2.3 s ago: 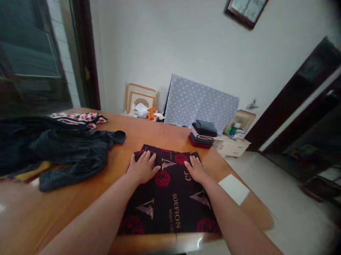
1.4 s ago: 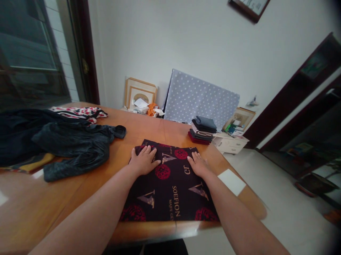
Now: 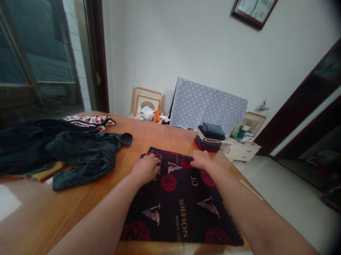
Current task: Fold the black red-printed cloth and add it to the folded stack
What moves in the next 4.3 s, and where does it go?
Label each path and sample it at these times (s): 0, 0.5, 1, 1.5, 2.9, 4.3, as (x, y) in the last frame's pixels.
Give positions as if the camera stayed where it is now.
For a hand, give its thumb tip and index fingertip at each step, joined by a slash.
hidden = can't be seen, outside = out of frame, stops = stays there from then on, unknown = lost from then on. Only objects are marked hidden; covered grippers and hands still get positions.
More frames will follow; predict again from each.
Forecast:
black cloth with red print: (178, 196) (176, 202) (181, 203) (182, 207) (182, 204) (183, 207)
left hand: (158, 167)/(161, 164) (159, 160)/(164, 152) (163, 173)/(169, 171) (161, 177)/(166, 173) (161, 180)/(169, 173) (137, 254)/(145, 229)
right hand: (192, 163)/(191, 160) (199, 182)/(195, 178) (205, 186)/(198, 180) (209, 187)/(203, 180) (215, 190)/(207, 180) outside/(235, 229)

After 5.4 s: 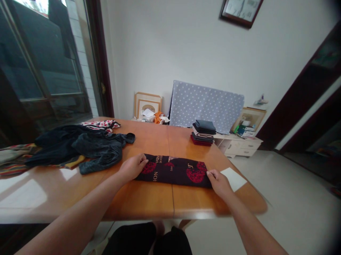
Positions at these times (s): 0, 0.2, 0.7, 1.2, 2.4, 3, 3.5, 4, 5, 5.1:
black cloth with red print: (174, 171) (173, 170) (173, 171) (178, 170) (177, 171) (176, 171) (181, 172) (180, 170) (155, 166) (155, 165)
left hand: (147, 161)/(144, 164) (147, 161)/(143, 164) (170, 166)/(173, 160) (173, 169)/(175, 159) (172, 168)/(174, 159) (170, 168)/(173, 158) (178, 174)/(183, 166) (179, 175)/(182, 168) (176, 178)/(181, 170) (173, 175)/(180, 170)
right hand: (209, 173)/(208, 177) (208, 172)/(208, 177) (203, 167)/(201, 164) (185, 168)/(188, 159) (203, 167)/(209, 175) (207, 169)/(209, 175) (201, 172)/(205, 172) (201, 167)/(200, 168) (169, 161)/(170, 158) (169, 161)/(170, 158)

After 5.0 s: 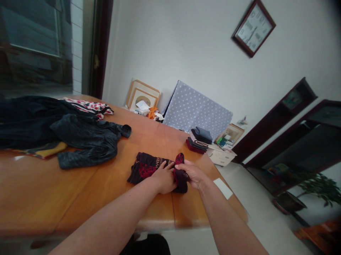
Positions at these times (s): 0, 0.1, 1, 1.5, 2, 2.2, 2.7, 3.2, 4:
black cloth with red print: (158, 169) (157, 168) (163, 178) (165, 180) (180, 178) (181, 177) (170, 170) (165, 170) (164, 175)
left hand: (178, 184)/(182, 176) (175, 181)/(182, 176) (175, 163)/(171, 157) (178, 158)/(176, 155) (181, 176)/(183, 172) (182, 179)/(182, 176) (187, 175)/(188, 168) (182, 176)/(186, 169) (186, 166)/(182, 160)
right hand: (177, 167)/(176, 163) (177, 167)/(175, 163) (184, 160)/(180, 162) (176, 182)/(189, 163) (207, 178)/(206, 175) (207, 177)/(205, 174) (209, 178)/(208, 174) (189, 171)/(188, 168) (168, 179)/(178, 165)

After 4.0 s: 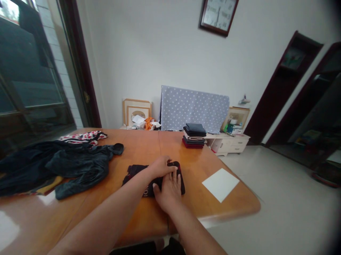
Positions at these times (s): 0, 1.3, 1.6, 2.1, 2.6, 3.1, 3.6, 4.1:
black cloth with red print: (153, 183) (160, 180) (160, 180) (153, 179) (133, 178) (127, 175) (131, 183) (124, 180)
left hand: (175, 167)/(172, 162) (168, 186)/(168, 169) (168, 189)/(168, 168) (156, 181)/(160, 167) (133, 181)/(141, 172) (125, 164)/(130, 156) (127, 175)/(137, 162) (120, 161)/(123, 158)
right hand: (157, 186)/(166, 169) (185, 178)/(181, 177) (173, 187)/(179, 188) (160, 182)/(165, 173) (132, 189)/(131, 179) (121, 199)/(119, 189) (137, 168)/(135, 163) (123, 182)/(127, 168)

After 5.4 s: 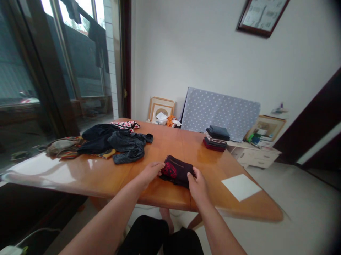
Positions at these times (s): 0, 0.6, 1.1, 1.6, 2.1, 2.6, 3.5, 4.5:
left hand: (166, 165)/(167, 170) (165, 177)/(170, 169) (167, 177)/(171, 172) (163, 170)/(167, 172) (163, 158)/(163, 162) (180, 160)/(178, 155) (175, 164)/(173, 156) (173, 165)/(173, 155)
right hand: (191, 174)/(192, 167) (173, 177)/(175, 162) (172, 178)/(172, 161) (169, 174)/(170, 164) (167, 179)/(170, 166) (201, 159)/(198, 158) (179, 169)/(184, 162) (191, 188)/(193, 183)

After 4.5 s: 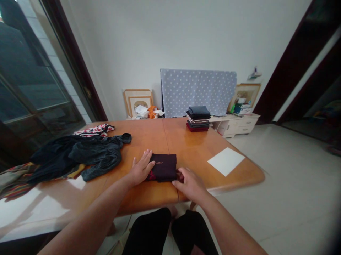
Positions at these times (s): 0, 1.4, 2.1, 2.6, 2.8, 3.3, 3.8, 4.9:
left hand: (153, 163)/(152, 152) (161, 174)/(168, 163) (165, 183)/(171, 168) (156, 171)/(160, 160) (157, 170)/(157, 158) (159, 171)/(157, 158) (157, 172)/(157, 158) (154, 178)/(154, 161)
right hand: (175, 182)/(177, 176) (171, 181)/(173, 175) (185, 168)/(180, 165) (163, 168)/(167, 158) (162, 169)/(167, 158) (175, 159)/(180, 153) (168, 160)/(170, 159) unknown

